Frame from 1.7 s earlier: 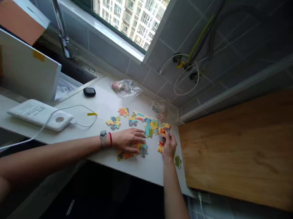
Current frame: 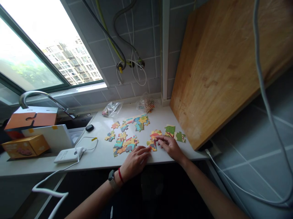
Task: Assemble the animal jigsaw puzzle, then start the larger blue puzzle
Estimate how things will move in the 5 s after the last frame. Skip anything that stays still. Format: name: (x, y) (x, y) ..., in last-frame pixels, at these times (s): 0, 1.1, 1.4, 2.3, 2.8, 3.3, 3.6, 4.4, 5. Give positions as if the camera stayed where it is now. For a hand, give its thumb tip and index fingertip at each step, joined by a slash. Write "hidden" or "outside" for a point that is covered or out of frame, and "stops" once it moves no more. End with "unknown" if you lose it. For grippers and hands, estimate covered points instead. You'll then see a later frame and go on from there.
red lion head puzzle piece: hidden (146, 135) (146, 135) (148, 129) (152, 134) stops
yellow and red lion body puzzle piece: (157, 134) (156, 137) (156, 136) (155, 138) (155, 140) stops
yellow and purple animal puzzle piece: (152, 145) (149, 146) (149, 146) (149, 146) (149, 146) (149, 146) (149, 146) (149, 146) (145, 150)
left hand: (147, 157)/(152, 157) (147, 137)/(149, 133) (146, 136)/(150, 132) (147, 128)/(146, 128) (150, 128)/(148, 130) (153, 126)/(151, 127) (153, 131)/(154, 128) stops
right hand: (158, 140)/(154, 138) (158, 140)/(156, 137) (158, 141)/(156, 137) (156, 143)/(153, 141) (156, 144)/(154, 143) (157, 143)/(155, 142) (157, 142)/(154, 141) (155, 145)/(153, 141) (147, 160)/(145, 153)

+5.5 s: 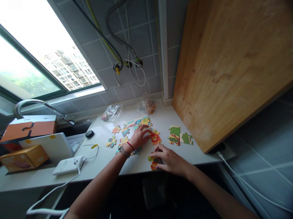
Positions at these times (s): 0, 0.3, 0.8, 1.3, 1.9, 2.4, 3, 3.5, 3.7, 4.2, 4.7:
red lion head puzzle piece: (155, 138) (156, 138) (152, 148) (153, 147) (149, 141) (147, 141) stops
yellow and red lion body puzzle piece: (158, 145) (157, 150) (154, 159) (154, 159) (152, 150) (148, 150) stops
yellow and purple animal puzzle piece: (154, 162) (164, 146) (161, 144) (159, 143) (153, 135) stops
left hand: (150, 135)/(153, 133) (156, 151)/(160, 144) (151, 164)/(154, 157) (155, 164)/(158, 153) (155, 152)/(156, 140) (153, 150)/(154, 139) (143, 150)/(144, 139) (125, 153)/(126, 144) (120, 156)/(118, 144) (121, 159)/(120, 145) (120, 157)/(121, 149)
right hand: (156, 165)/(148, 157) (164, 139)/(163, 140) (164, 142)/(160, 141) (161, 149)/(157, 145) (166, 139)/(163, 136) (166, 139)/(163, 137) (167, 138)/(164, 136) (169, 136)/(165, 135) (168, 137)/(166, 135) (173, 133)/(172, 131) (160, 142)/(159, 140)

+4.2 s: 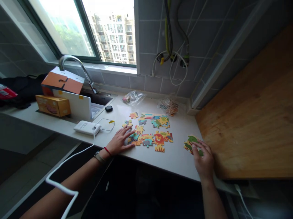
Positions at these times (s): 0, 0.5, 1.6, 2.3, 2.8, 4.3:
left hand: (134, 144)/(136, 131) (133, 141)/(135, 135) (130, 138)/(132, 137) (127, 132)/(127, 124) (122, 129)/(121, 121) (135, 136)/(141, 129)
right hand: (194, 144)/(192, 142) (177, 147)/(175, 144) (160, 145)/(164, 139) (160, 146)/(165, 139) (132, 137)/(131, 131) (145, 118)/(146, 116)

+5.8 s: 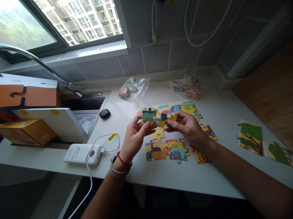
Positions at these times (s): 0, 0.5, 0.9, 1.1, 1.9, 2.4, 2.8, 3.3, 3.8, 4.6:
teal crocodile edge puzzle piece: (149, 117) (153, 120) (153, 120) (148, 117) (159, 131) (157, 127) (154, 117) (158, 121) stops
yellow and gray puzzle piece: (167, 119) (168, 120) (168, 120) (167, 119) (210, 106) (204, 105) (200, 114) (200, 116) hidden hidden
left hand: (153, 121)/(149, 119) (156, 123)/(153, 119) (157, 124)/(153, 120) (152, 121)/(148, 118) (160, 132)/(164, 130) (160, 130)/(161, 125) (160, 132)/(159, 117) (159, 130)/(163, 122) (162, 134)/(165, 127) (161, 135)/(162, 124)
right hand: (167, 121)/(170, 119) (167, 122)/(171, 120) (167, 123)/(170, 119) (168, 120)/(170, 117) (212, 97)/(211, 96) (206, 100)/(207, 97) (198, 104)/(199, 104) (197, 106)/(198, 108) (196, 109)/(195, 104) (179, 122)/(179, 108)

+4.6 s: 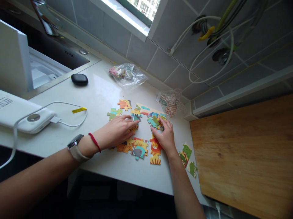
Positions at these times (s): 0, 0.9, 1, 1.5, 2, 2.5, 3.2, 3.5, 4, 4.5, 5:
teal crocodile edge puzzle piece: (136, 119) (138, 120) (140, 121) (140, 116) (138, 118) (139, 120) (146, 125) (146, 123) (147, 125) (148, 129) (148, 128)
teal and green crocodile puzzle piece: (154, 122) (151, 125) (152, 125) (153, 124) (152, 124) (155, 126) (154, 127) (156, 127) (157, 128) (157, 131) (158, 130)
left hand: (134, 131)/(140, 122) (134, 126)/(137, 129) (134, 126)/(136, 131) (133, 124)/(140, 124) (135, 126)/(140, 125) (136, 128)/(141, 128) (138, 131)/(145, 132) (140, 132)/(148, 132) (140, 133)/(149, 134) (140, 137)/(151, 138) (140, 139)/(150, 135)
right hand: (152, 127)/(157, 116) (156, 125)/(158, 126) (157, 125)/(160, 124) (155, 127)/(157, 117) (154, 128)/(157, 119) (155, 126)/(162, 129) (154, 129)/(161, 131) (156, 128)/(161, 130) (155, 129)/(158, 126) (153, 133)/(157, 127) (152, 132)/(157, 127)

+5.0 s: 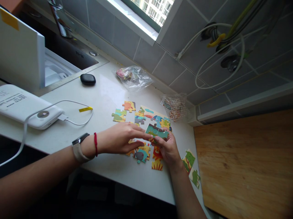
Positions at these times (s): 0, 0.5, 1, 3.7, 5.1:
teal crocodile edge puzzle piece: (152, 131) (153, 130) (150, 134) hidden (119, 148)
teal and green crocodile puzzle piece: (162, 135) (165, 134) (161, 137) hidden (129, 157)
elephant and leopard puzzle section: (137, 153) (137, 153) (137, 146) (140, 144) (140, 134)
left hand: (143, 143)/(153, 139) (125, 150)/(138, 136) (130, 141)/(140, 124) (134, 140)/(135, 139) (115, 143)/(116, 137)
right hand: (155, 136)/(160, 131) (156, 133)/(163, 128) (154, 138)/(164, 121) unknown

